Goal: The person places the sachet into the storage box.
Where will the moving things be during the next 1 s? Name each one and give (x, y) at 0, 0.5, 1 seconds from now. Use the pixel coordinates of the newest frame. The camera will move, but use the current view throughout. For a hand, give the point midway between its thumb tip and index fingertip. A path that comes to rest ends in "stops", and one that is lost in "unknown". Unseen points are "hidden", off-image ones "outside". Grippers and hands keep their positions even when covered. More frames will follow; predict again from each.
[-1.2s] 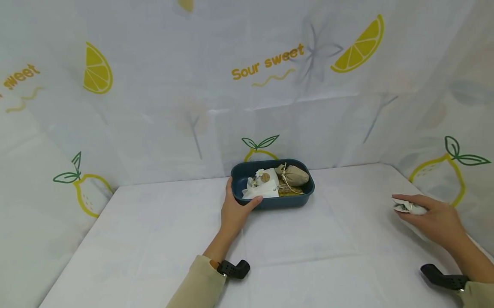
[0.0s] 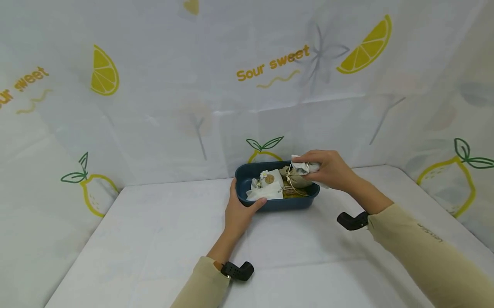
white patterned fabric sachet: (304, 167) (282, 182) (281, 189)
right hand: (305, 170) (281, 184) (280, 190)

